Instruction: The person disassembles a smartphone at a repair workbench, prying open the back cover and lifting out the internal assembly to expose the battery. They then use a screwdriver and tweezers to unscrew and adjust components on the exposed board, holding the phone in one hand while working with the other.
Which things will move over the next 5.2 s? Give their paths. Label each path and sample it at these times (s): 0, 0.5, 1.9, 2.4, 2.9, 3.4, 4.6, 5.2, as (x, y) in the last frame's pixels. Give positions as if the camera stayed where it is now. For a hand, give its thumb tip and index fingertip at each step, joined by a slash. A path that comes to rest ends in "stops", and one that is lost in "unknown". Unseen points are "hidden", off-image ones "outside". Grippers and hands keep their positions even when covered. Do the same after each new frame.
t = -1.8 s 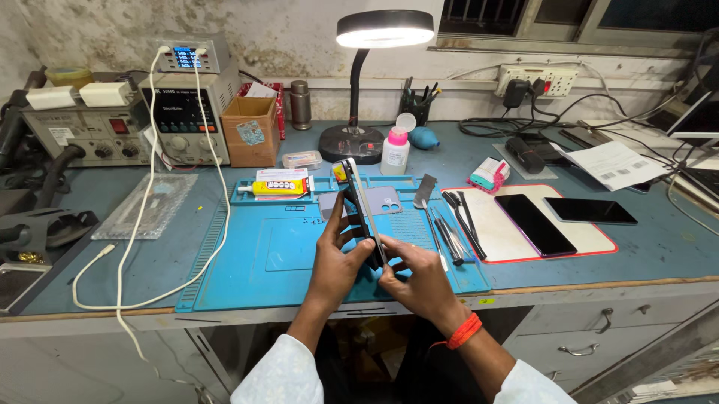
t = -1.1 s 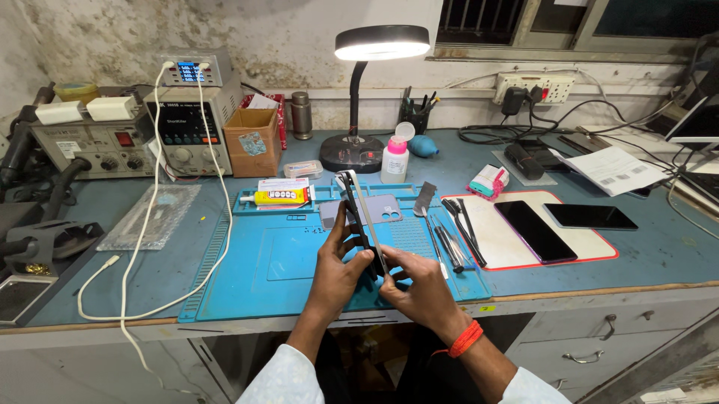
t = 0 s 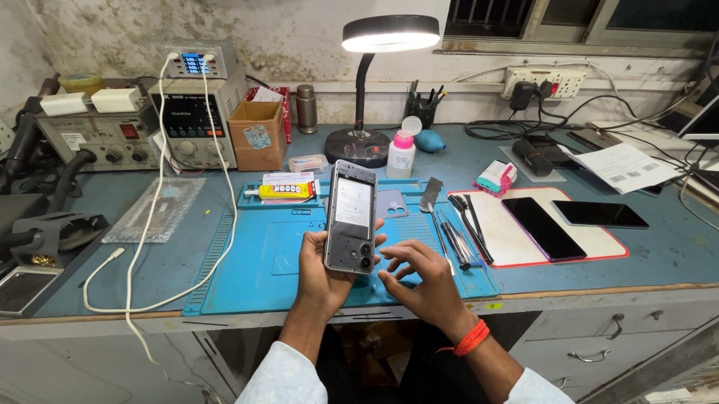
left hand: (324, 230)/(365, 211) (327, 233)/(366, 212) (365, 238)/(345, 199) (365, 239)/(343, 197) (366, 240)/(342, 197) (366, 239)/(341, 197) (314, 232)/(352, 205) (317, 234)/(359, 206)
right hand: (380, 273)/(380, 252) (381, 272)/(379, 252) (385, 260)/(375, 239) (386, 258)/(375, 237) (388, 255)/(375, 235) (389, 254)/(376, 235) (373, 278)/(384, 235) (375, 279)/(382, 242)

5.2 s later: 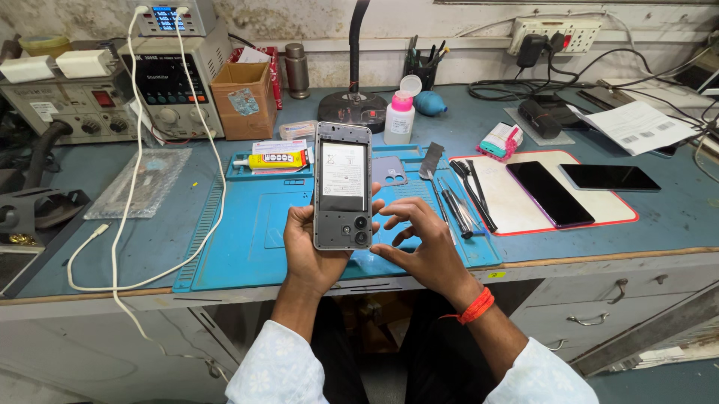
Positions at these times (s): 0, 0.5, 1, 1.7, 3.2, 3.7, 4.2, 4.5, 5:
smartphone body with screen, battery and circuit board: (343, 186) (358, 189) (360, 191) (367, 199) (383, 208) (382, 215) (372, 222) (337, 226) (312, 240)
gray phone midframe with camera cutouts: (343, 187) (360, 190) (362, 192) (367, 201) (394, 197) (393, 209) (383, 198) (398, 206) (404, 155)
left hand: (312, 205)/(355, 175) (336, 215)/(353, 169) (336, 215)/(355, 169) (338, 205)/(367, 179) (401, 195)/(391, 167) (395, 174)/(378, 178) (362, 166)/(359, 165) (290, 176)/(291, 153) (233, 218)/(258, 193)
right hand: (373, 249)/(380, 211) (369, 258)/(371, 222) (368, 256)/(374, 223) (385, 238)/(380, 207) (408, 178)/(390, 160) (393, 189)/(383, 164) (389, 198)/(375, 167) (402, 203)/(395, 174) (416, 158)/(418, 138)

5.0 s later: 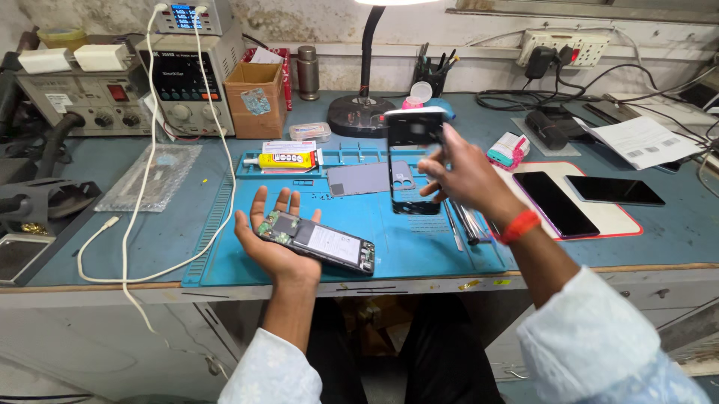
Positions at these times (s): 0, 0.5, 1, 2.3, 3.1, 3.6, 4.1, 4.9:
smartphone body with screen, battery and circuit board: (317, 241) (326, 249) (340, 237) (358, 213) (358, 213) (357, 214) (357, 213) (370, 204)
gray phone midframe with camera cutouts: (415, 160) (367, 179) (400, 178) stops
left hand: (240, 216)/(265, 191) (258, 220)/(277, 203) (276, 219)/(285, 194) (335, 184)/(377, 193) (330, 188)/(379, 189) (316, 184)/(378, 188) (313, 179)/(381, 187) (367, 201)/(367, 182)
right hand: (423, 164)/(426, 144) (368, 166)/(361, 152) (371, 207)/(368, 160) (383, 197)/(380, 180) (382, 191)/(377, 179) (382, 201)/(374, 179) (379, 191)/(388, 185) (386, 211)/(381, 206)

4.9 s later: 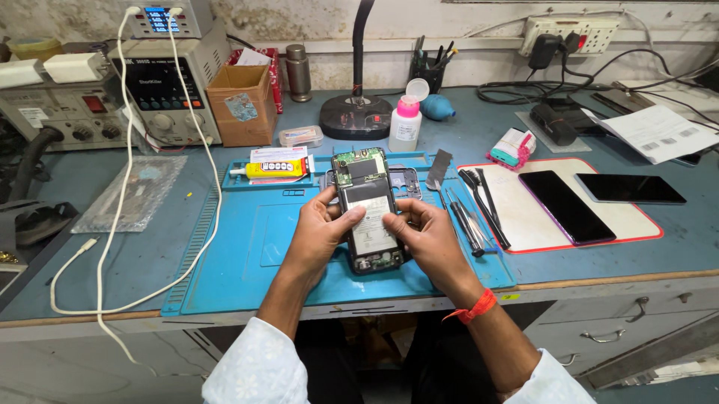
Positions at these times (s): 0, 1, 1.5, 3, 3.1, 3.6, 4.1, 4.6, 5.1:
smartphone body with screen, battery and circuit board: (367, 211) (371, 214) (372, 210) (368, 211) (368, 212) (364, 215) (363, 215) (355, 214) (352, 214)
left hand: (363, 209)/(363, 187) (353, 213)/(349, 173) (362, 215)/(358, 174) (355, 206)/(344, 171) (356, 209)/(346, 173) (360, 207)/(355, 183) (358, 207)/(350, 185) (352, 191)/(348, 180) (340, 182)/(356, 189)

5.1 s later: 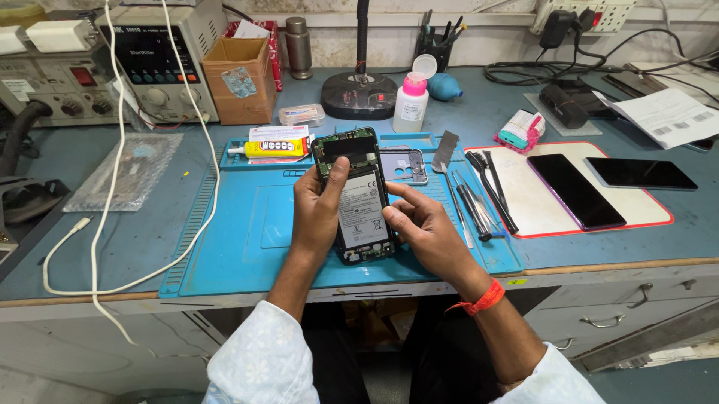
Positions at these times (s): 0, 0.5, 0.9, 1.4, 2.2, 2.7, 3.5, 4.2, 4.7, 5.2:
left hand: (342, 163)/(358, 170) (336, 161)/(356, 168) (345, 171)/(355, 168) (342, 168)/(356, 170) (343, 167)/(357, 170) (342, 167)/(358, 171) (339, 164)/(358, 173) (342, 167)/(358, 178) (329, 166)/(352, 183) (326, 167)/(351, 182)

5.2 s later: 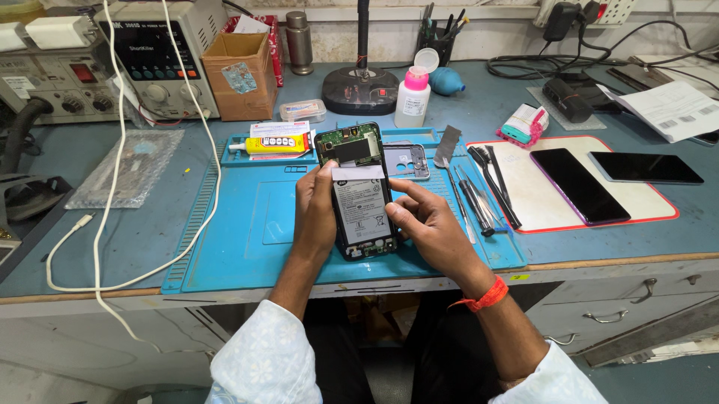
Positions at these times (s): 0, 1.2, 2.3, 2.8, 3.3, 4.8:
left hand: (328, 163)/(352, 178) (322, 162)/(349, 177) (320, 171)/(337, 180) (322, 167)/(341, 191) (321, 164)/(349, 183) (328, 164)/(352, 184)

